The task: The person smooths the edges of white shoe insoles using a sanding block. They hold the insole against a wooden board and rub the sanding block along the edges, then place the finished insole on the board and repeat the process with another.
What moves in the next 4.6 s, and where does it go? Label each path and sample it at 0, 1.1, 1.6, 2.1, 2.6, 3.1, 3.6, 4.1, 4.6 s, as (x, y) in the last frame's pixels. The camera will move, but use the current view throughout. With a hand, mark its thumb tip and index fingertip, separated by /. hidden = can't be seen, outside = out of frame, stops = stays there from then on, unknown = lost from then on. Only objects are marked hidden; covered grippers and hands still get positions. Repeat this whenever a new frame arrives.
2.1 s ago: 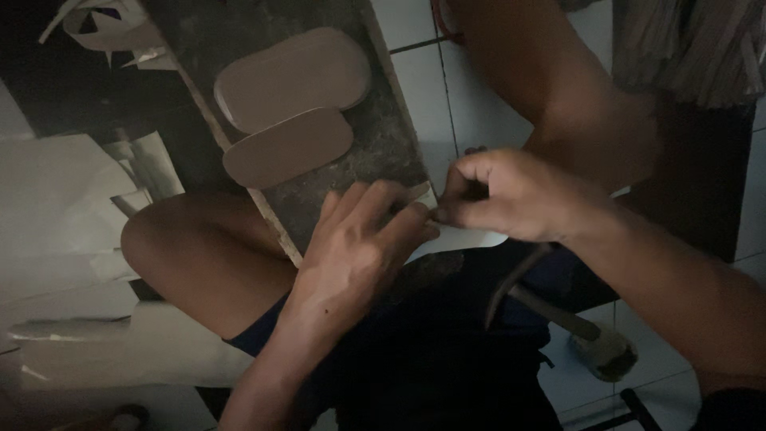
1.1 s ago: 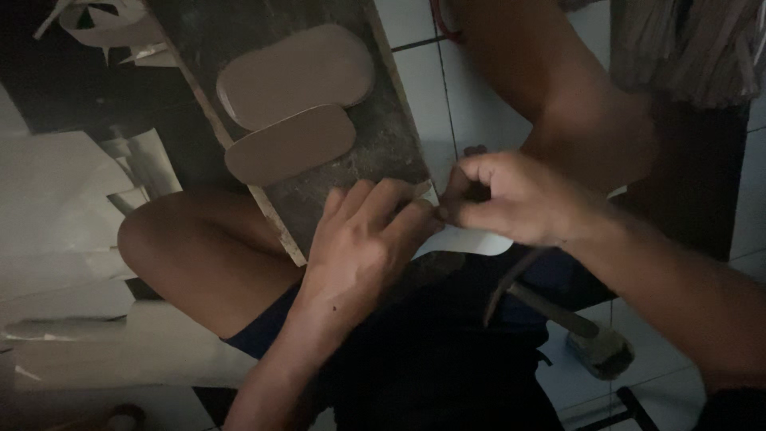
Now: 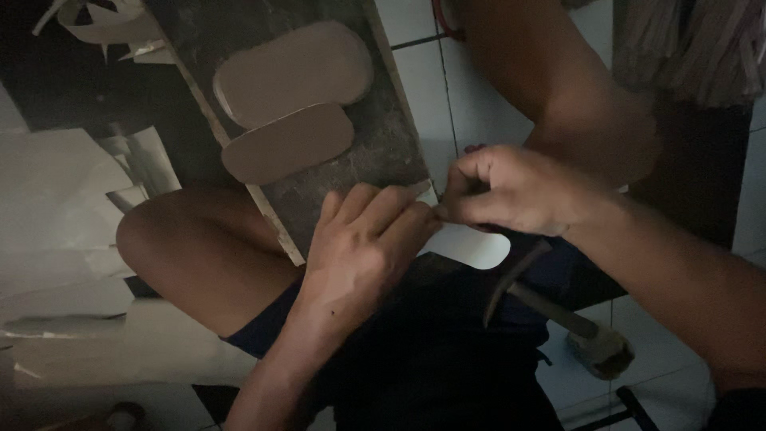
white insole with brown folded edge: (460, 242) (455, 251) (453, 253) (449, 256) (445, 258) (445, 258) (439, 260) (435, 261) (429, 262)

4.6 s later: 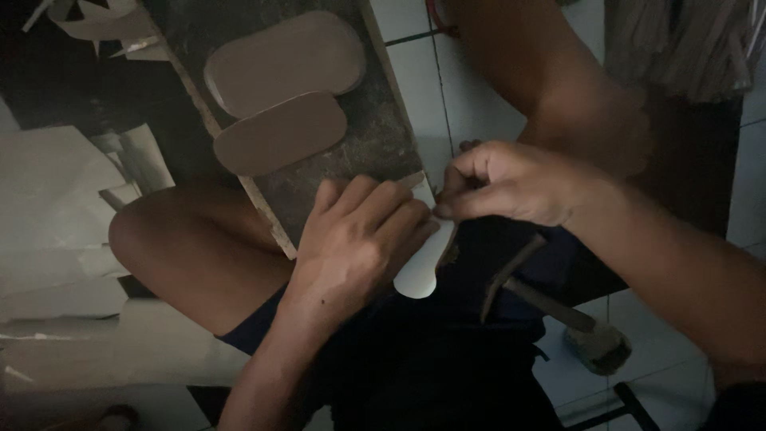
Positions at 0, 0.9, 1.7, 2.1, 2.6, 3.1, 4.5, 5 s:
white insole with brown folded edge: (426, 256) (424, 259) (427, 253) (429, 248) (432, 243) (435, 240) (436, 216) (446, 209)
left hand: (428, 231)/(420, 216) (431, 232)/(425, 220) (427, 235)/(417, 216) (413, 240)/(423, 223) (411, 248)/(420, 232) (408, 251)/(419, 227) (405, 243)/(426, 213) (420, 235)/(432, 215)
right hand: (442, 214)/(445, 216) (447, 220)/(453, 217) (455, 226)/(454, 217) (452, 225)/(452, 218) (445, 223)/(453, 217) (440, 226)/(452, 215) (442, 175)/(439, 184) (452, 160)/(444, 160)

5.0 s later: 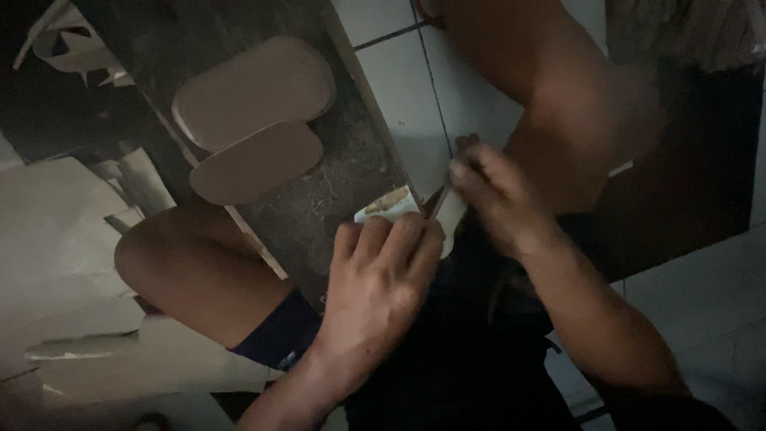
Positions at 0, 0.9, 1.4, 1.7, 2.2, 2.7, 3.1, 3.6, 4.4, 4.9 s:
white insole with brown folded edge: (446, 218) (440, 250) (443, 250) (450, 250) (450, 253) (448, 256) (447, 255) (449, 260) (443, 265) (437, 270)
left hand: (420, 249)/(430, 228) (417, 246)/(410, 231) (417, 247)/(413, 234) (417, 246)/(411, 234) (418, 246)/(406, 238) (416, 244)/(405, 234) (413, 246)/(405, 236) stops
right hand: (450, 164)/(443, 163) (438, 232)/(445, 228) (439, 234)/(445, 227) (433, 225)/(443, 228) (434, 226)/(440, 228) (436, 235)/(443, 229) (439, 233)/(446, 225) (431, 231)/(437, 227) (439, 238)/(443, 228) (442, 236)/(442, 224)

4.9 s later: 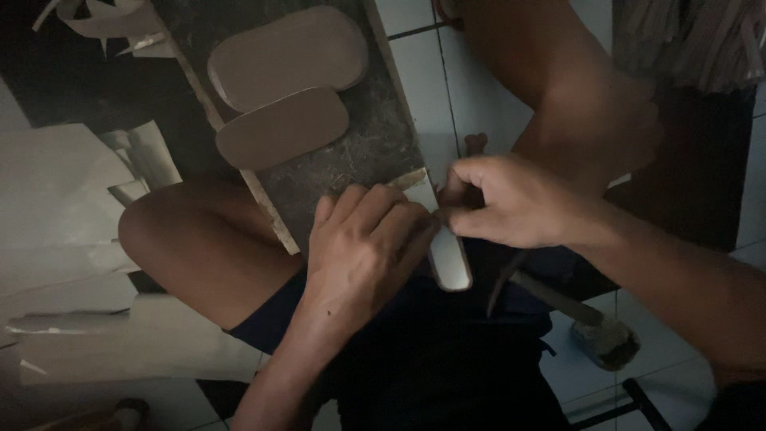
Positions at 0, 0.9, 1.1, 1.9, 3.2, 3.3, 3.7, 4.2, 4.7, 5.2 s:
white insole with brown folded edge: (446, 253) (433, 243) (430, 247) (426, 248) (422, 246) (423, 246) (430, 234) (432, 232) (431, 231) (430, 226)
left hand: (428, 231)/(419, 220) (423, 221)/(407, 192) (420, 226)/(409, 209) (422, 222)/(412, 208) (422, 219)/(415, 209) (424, 218)/(415, 211) (425, 222)/(418, 210) (419, 227)/(416, 210) (404, 237)/(421, 216) (396, 240)/(410, 229)
right hand: (451, 223)/(452, 212) (436, 202)/(443, 203) (440, 201)/(449, 206) (438, 201)/(447, 208) (440, 206)/(447, 210) (436, 205)/(444, 209) (447, 214)/(445, 208) (450, 219)/(449, 209) (445, 216)/(446, 208) (437, 212)/(452, 205)

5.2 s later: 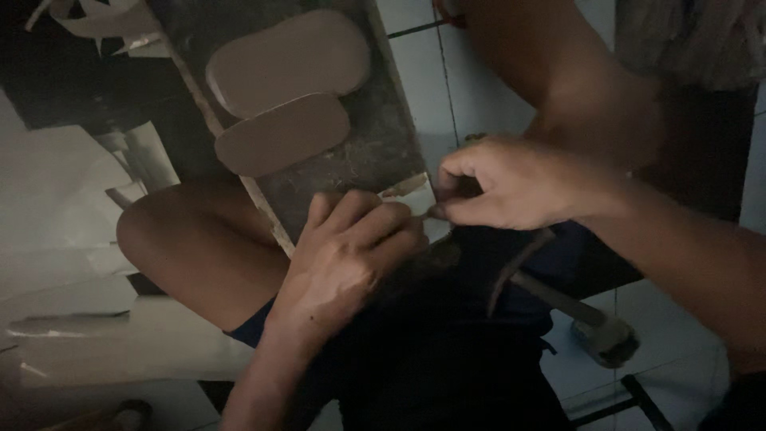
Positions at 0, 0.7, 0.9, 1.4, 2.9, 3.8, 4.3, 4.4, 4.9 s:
cobbler's hammer: (534, 287) (534, 287) (534, 287) (534, 287) (518, 248) (524, 257) (526, 227) (505, 221) (565, 207)
left hand: (399, 247)/(413, 236) (429, 245)/(419, 217) (430, 249)/(427, 215) (431, 243)/(428, 212) (419, 254)/(429, 224) (435, 276)/(448, 251) (445, 271)/(453, 247) (446, 279)/(456, 255) (444, 274)/(457, 245)
right hand: (440, 217)/(455, 210) (447, 210)/(449, 184) (447, 207)/(448, 181) (506, 272)/(527, 226) (491, 252)/(491, 208) (491, 254)/(494, 198) (487, 239)/(485, 195) (477, 227)/(480, 178) (527, 222)/(532, 169)

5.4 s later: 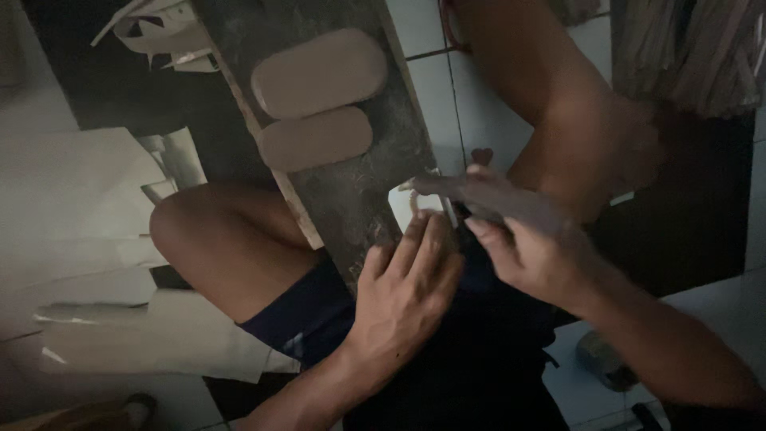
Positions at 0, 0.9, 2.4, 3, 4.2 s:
white insole with brown folded edge: (431, 215) (422, 219) (428, 213) (415, 212) (529, 287)
cobbler's hammer: (493, 204) (526, 210) (511, 234) (514, 258) hidden
left hand: (443, 269)/(448, 248) (416, 279)/(432, 240) (406, 246)/(414, 212) (399, 240)/(413, 209) (512, 300)/(518, 274)
right hand: (478, 225)/(477, 181) (495, 234)/(506, 241) (491, 256)/(495, 217) (483, 268)/(494, 231) (540, 303)/(538, 287)

